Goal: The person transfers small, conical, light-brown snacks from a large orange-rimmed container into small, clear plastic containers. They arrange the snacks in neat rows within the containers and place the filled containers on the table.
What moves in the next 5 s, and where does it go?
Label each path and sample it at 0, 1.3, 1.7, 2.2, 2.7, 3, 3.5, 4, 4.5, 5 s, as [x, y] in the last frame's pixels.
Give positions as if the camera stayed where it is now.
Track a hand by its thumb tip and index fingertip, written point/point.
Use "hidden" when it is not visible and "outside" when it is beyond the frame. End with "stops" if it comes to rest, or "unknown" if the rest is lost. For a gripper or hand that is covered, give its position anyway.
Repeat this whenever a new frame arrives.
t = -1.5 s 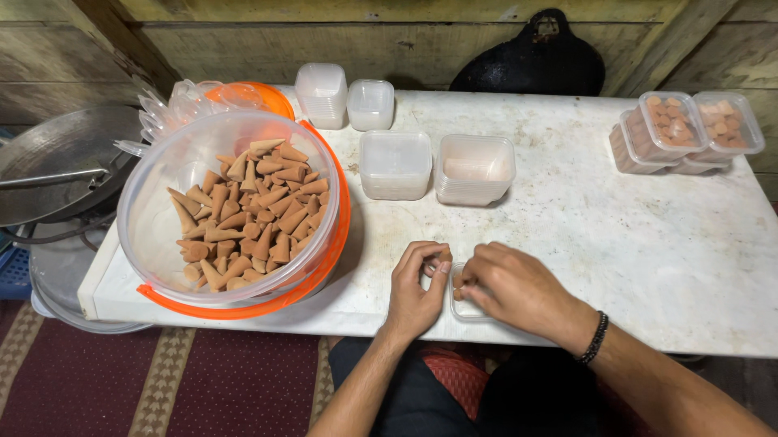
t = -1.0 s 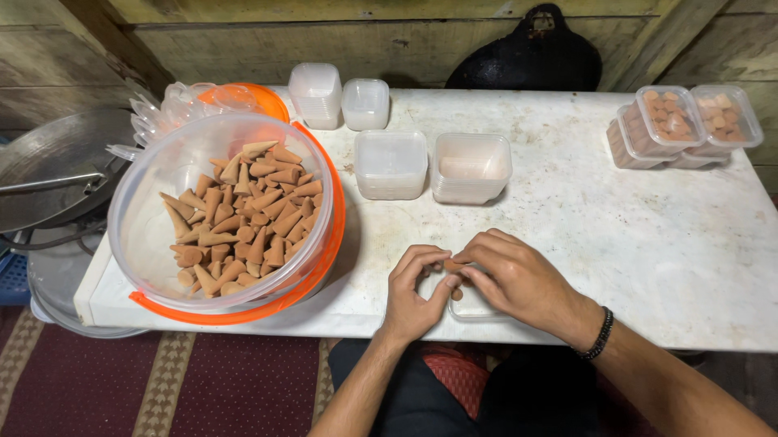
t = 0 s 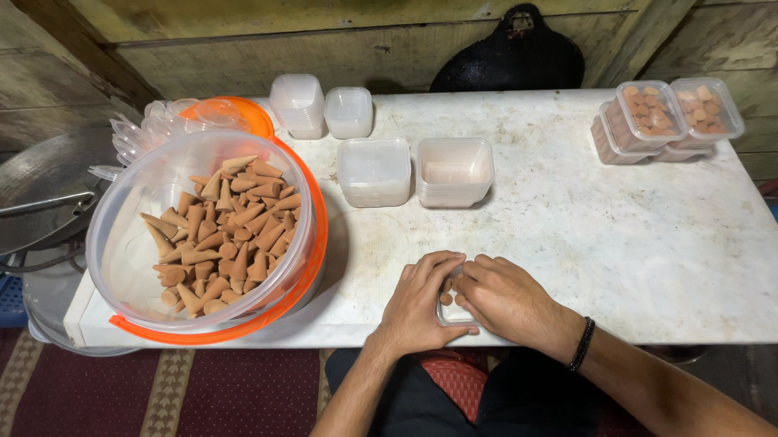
left hand: [478, 329]/[468, 258] [477, 336]/[463, 255] [428, 302]/[414, 269] [193, 241]/[210, 221] [217, 188]/[221, 181] [211, 186]/[217, 189] [227, 208]/[210, 156] [217, 198]/[197, 161] [216, 207]/[202, 174] [279, 209]/[280, 202]
right hand: [462, 302]/[467, 296] [480, 295]/[479, 286] [446, 260]/[441, 245] [277, 184]/[265, 179] [281, 167]/[267, 161] [272, 161]/[271, 165] [255, 172]/[246, 163] [291, 205]/[287, 192] [275, 203]/[277, 188] [398, 233]/[390, 223]

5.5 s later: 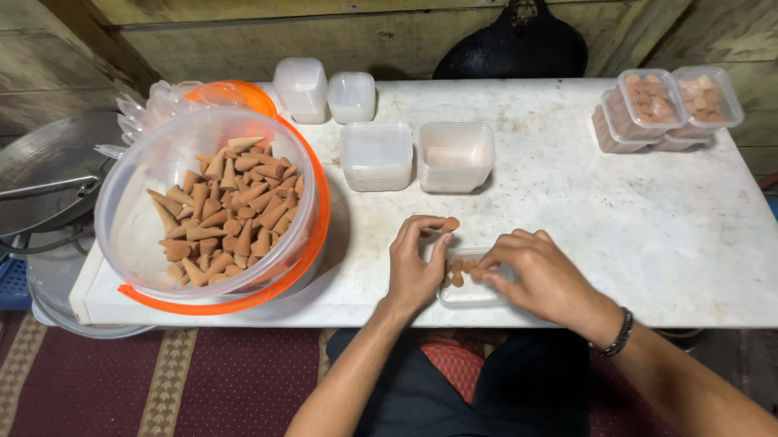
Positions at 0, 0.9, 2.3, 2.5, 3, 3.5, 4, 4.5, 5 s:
light-brown cone snack: [450, 225] [448, 232] [512, 253] [507, 273] [485, 279] [483, 279] [485, 279] [485, 279] [479, 279]
left hand: [449, 234]/[443, 223] [450, 241]/[444, 230] [485, 312]/[453, 232] [485, 321]/[458, 238] [480, 316]/[462, 241] [481, 315]/[461, 241] [482, 315]/[462, 240] [482, 314]/[461, 241] [468, 307]/[440, 235]
right hand: [490, 283]/[484, 277] [477, 287]/[479, 281] [512, 266]/[502, 246] [516, 280]/[510, 269] [494, 279]/[488, 283] [491, 280]/[486, 280] [496, 283]/[491, 276] [497, 283]/[490, 272] [480, 271]/[484, 257]

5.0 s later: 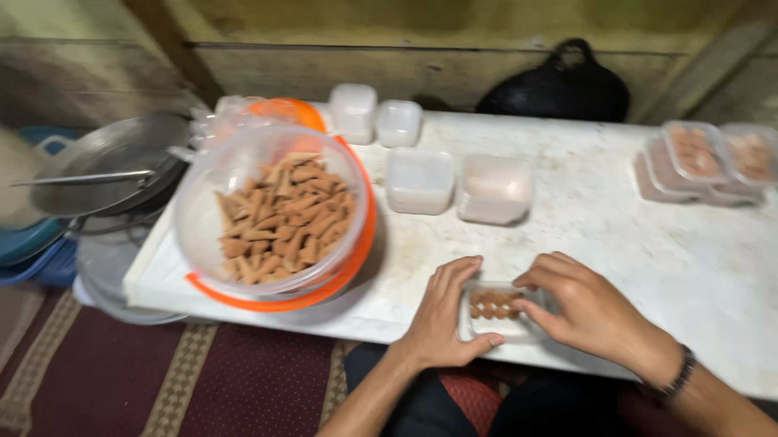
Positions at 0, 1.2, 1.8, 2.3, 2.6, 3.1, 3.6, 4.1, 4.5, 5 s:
light-brown cone snack: hidden hidden hidden hidden hidden [294, 193] [297, 189] [300, 173] [296, 166] [443, 189]
left hand: [503, 339]/[481, 264] [229, 194]/[244, 179] [275, 172]/[282, 171] [259, 182]/[264, 178] [262, 201]/[258, 195] [264, 207]/[256, 186] [279, 274]/[268, 261] [315, 245]/[308, 251] [301, 252]/[301, 242] [415, 297]/[408, 277]
right hand: [516, 305]/[520, 292] [307, 151]/[285, 138] [308, 162]/[287, 147] [296, 177]/[279, 156] [296, 201]/[287, 174] [301, 203]/[293, 176] [298, 191]/[302, 176] [301, 178]/[306, 160] [296, 174]/[299, 148] [442, 197]/[448, 171]

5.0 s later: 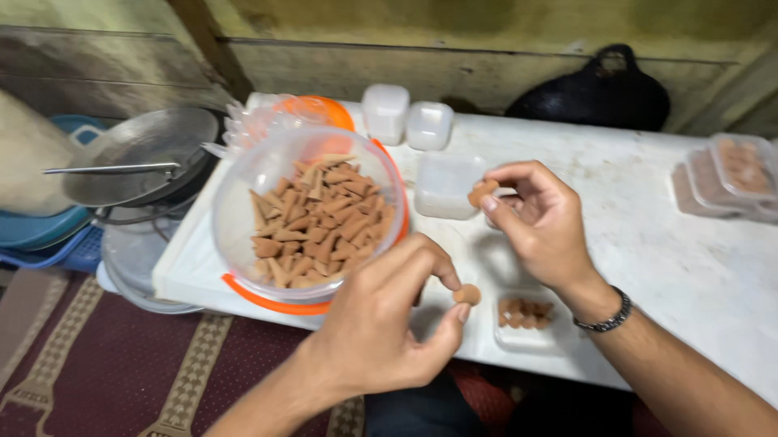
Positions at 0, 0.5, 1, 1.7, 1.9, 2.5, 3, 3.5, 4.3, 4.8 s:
light-brown cone snack: [481, 193] [538, 319] [506, 334] stops
light-brown cone snack: [467, 295] [495, 265] [497, 270] [498, 273] [500, 276] [540, 312] [523, 336] stops
left hand: [464, 306]/[457, 286] [489, 269]/[483, 263] [492, 274]/[484, 268] [492, 276]/[484, 270] [497, 280]/[488, 274] [500, 287]/[497, 263] [508, 354]/[514, 281] [505, 350]/[513, 281] [508, 350]/[512, 281] [502, 365]/[503, 274]
right hand: [481, 201]/[488, 175] [550, 325]/[544, 315] [515, 341]/[509, 339] [519, 324]/[518, 319] [515, 294]/[513, 282] [545, 318]/[533, 310] [526, 339]/[527, 338] [519, 341]/[525, 341] [527, 343]/[522, 342] [540, 327]/[531, 320]

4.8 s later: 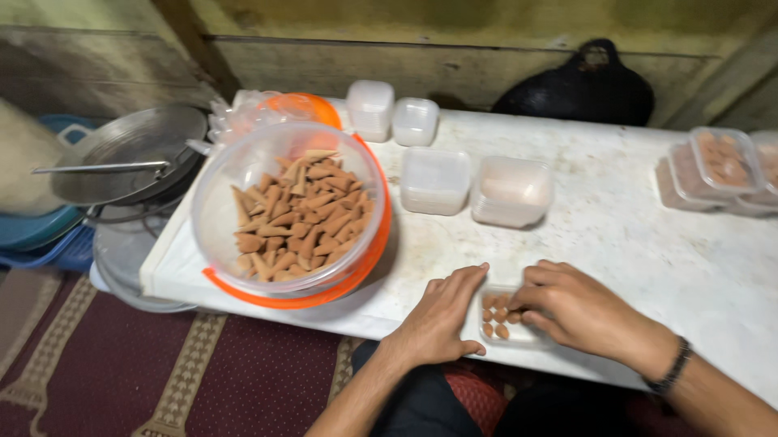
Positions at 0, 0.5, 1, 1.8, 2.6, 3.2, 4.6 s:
light-brown cone snack: hidden hidden hidden hidden [291, 189] [310, 157] [323, 142]
left hand: [484, 356]/[486, 266] [334, 298]/[353, 274] [274, 223]/[284, 220] [326, 251]/[323, 237] [260, 193]/[266, 191] [243, 165]/[242, 161] [311, 182]/[319, 180]
right hand: [522, 319]/[513, 312] [391, 207]/[378, 195] [325, 152]/[297, 135] [343, 162]/[307, 132] [303, 197]/[296, 163] [319, 164]/[301, 132] [326, 150]/[321, 134]

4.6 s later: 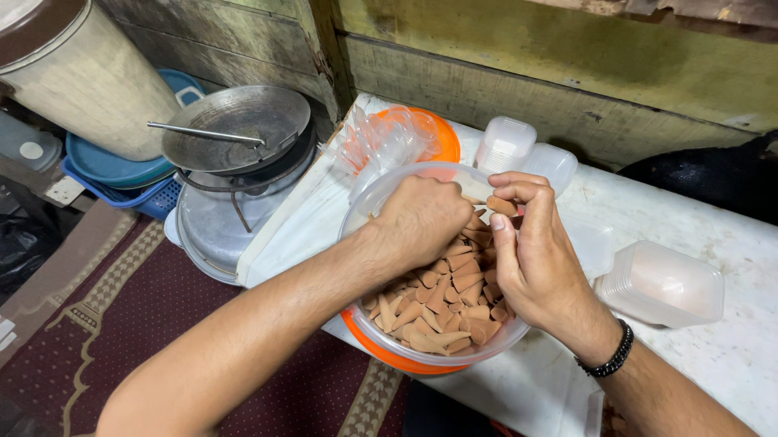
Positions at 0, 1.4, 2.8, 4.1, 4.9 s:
light-brown cone snack: [501, 205] [500, 208] [663, 324] outside outside
left hand: [441, 223]/[449, 223] [431, 212]/[430, 202] [614, 389]/[620, 387] [619, 392]/[624, 389] [611, 388]/[623, 393]
right hand: [502, 215]/[502, 197] [502, 216]/[502, 198] [641, 321]/[651, 305] outside outside

